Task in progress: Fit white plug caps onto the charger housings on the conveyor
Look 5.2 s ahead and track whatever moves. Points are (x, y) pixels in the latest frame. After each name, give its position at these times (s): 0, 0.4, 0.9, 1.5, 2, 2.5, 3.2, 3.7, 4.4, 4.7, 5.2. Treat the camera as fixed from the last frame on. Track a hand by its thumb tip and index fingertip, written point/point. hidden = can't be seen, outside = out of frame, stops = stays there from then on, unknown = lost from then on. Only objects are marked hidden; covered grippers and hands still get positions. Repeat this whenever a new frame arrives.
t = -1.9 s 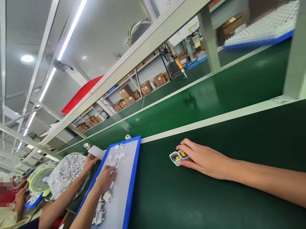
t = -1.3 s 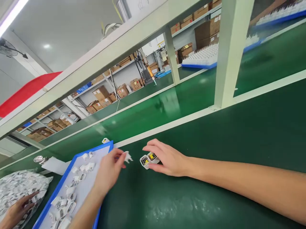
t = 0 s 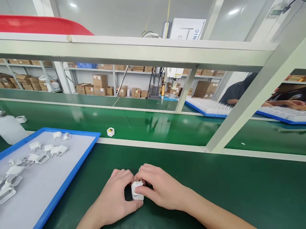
white charger housing: (138, 195) (138, 191) (135, 188) (136, 186) (138, 188) (138, 188) (138, 188) (136, 188) (138, 194) stops
white two-pin plug cap: (138, 186) (144, 173) (141, 181) (139, 180) (140, 178) (140, 181) (147, 167) (138, 184) (138, 190) (140, 186) (139, 187)
left hand: (139, 200)/(134, 193) (137, 200)/(141, 190) (143, 194)/(133, 190) (138, 191)/(139, 188) (140, 192)/(139, 188) (140, 194)/(139, 190) (138, 196)/(143, 188) (139, 193)/(139, 190) (142, 200)/(138, 193) (143, 200)/(138, 193) (144, 199)/(136, 194)
right hand: (136, 188)/(139, 187) (141, 174)/(144, 175) (139, 183)/(143, 184) (139, 180)/(142, 183) (139, 180)/(142, 184) (139, 181)/(141, 183) (144, 163)/(144, 162) (137, 195)/(139, 189) (142, 190)/(140, 198) (141, 189)/(145, 194) (143, 191)/(145, 197)

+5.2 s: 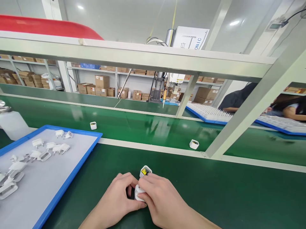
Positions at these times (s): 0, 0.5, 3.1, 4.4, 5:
white charger housing: (93, 125) (93, 125) (134, 185) (132, 183) (132, 183)
white charger housing: (194, 144) (194, 144) (154, 183) (151, 179) (151, 179)
left hand: (144, 202)/(137, 197) (145, 206)/(139, 198) (134, 183)/(135, 174) (11, 191)/(11, 185) (123, 191)/(123, 189)
right hand: (143, 194)/(146, 199) (143, 195)/(144, 200) (148, 187)/(146, 174) (150, 186)/(147, 173) (151, 186)/(147, 173)

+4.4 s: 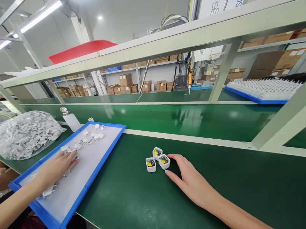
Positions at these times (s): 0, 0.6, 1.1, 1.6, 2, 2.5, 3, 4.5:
white charger housing: (157, 153) (157, 153) (157, 153) (157, 153) (157, 153) (157, 153) (157, 153) (177, 154)
white charger housing: (151, 165) (151, 165) hidden hidden hidden hidden hidden (174, 169)
white charger housing: (164, 162) (164, 162) (164, 162) (168, 166) (191, 180) (191, 186) (189, 181) (197, 176)
white two-pin plug cap: hidden hidden (167, 173) (185, 154) (203, 152) (196, 175) (193, 176) (201, 173)
white two-pin plug cap: hidden (142, 160) (133, 153) stops
left hand: (77, 159)/(76, 157) (143, 170)/(144, 169) (167, 168)/(169, 171) (174, 175)/(170, 154) (198, 191)/(196, 168) (190, 191)/(189, 162) (190, 187)/(191, 176) (179, 169)/(179, 171)
right hand: (168, 169)/(166, 158) (169, 169)/(166, 159) (169, 181)/(162, 167) (181, 148)/(177, 150) (199, 152)/(198, 149) (193, 176)/(199, 180) (193, 175)/(194, 181) (205, 157)/(208, 157)

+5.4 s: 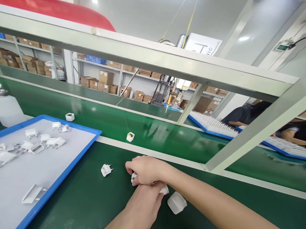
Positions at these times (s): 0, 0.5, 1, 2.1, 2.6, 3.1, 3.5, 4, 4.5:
white charger housing: (164, 190) (164, 192) (163, 193) (158, 190) (157, 193) (158, 192) stops
white two-pin plug cap: (134, 177) (173, 164) (180, 177) (160, 183) (159, 187) stops
left hand: (161, 192)/(171, 183) (159, 197)/(161, 195) (161, 198)/(165, 191) (159, 193)/(157, 191) (158, 192)/(155, 192) stops
right hand: (134, 186)/(131, 177) (173, 160)/(171, 160) (178, 178)/(173, 174) (158, 183)/(159, 183) (165, 187)/(169, 193) (164, 185)/(165, 190) (165, 184)/(164, 189) (166, 185)/(169, 189) (166, 186)/(165, 189)

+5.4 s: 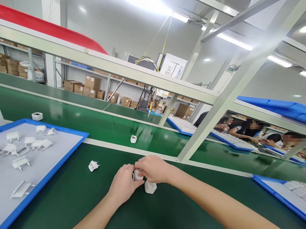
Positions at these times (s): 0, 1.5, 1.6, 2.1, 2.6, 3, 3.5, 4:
right hand: (140, 174)/(140, 175) (141, 169)/(138, 171) (143, 170)/(141, 171) (147, 175)/(144, 178) (149, 174)/(146, 176) (149, 174)/(146, 175) (146, 171)/(146, 173) (148, 178)/(145, 179)

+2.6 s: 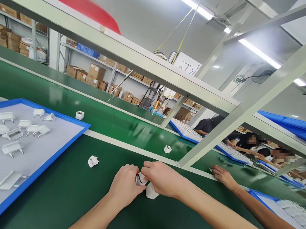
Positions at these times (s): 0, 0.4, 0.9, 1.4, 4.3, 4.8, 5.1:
white charger housing: (80, 115) (80, 115) (80, 115) (80, 115) (80, 115) (111, 132) (125, 141)
left hand: (142, 185)/(138, 181) (141, 184)/(137, 182) (141, 185)/(138, 181) (140, 184)/(138, 182) (145, 193)/(145, 187) unknown

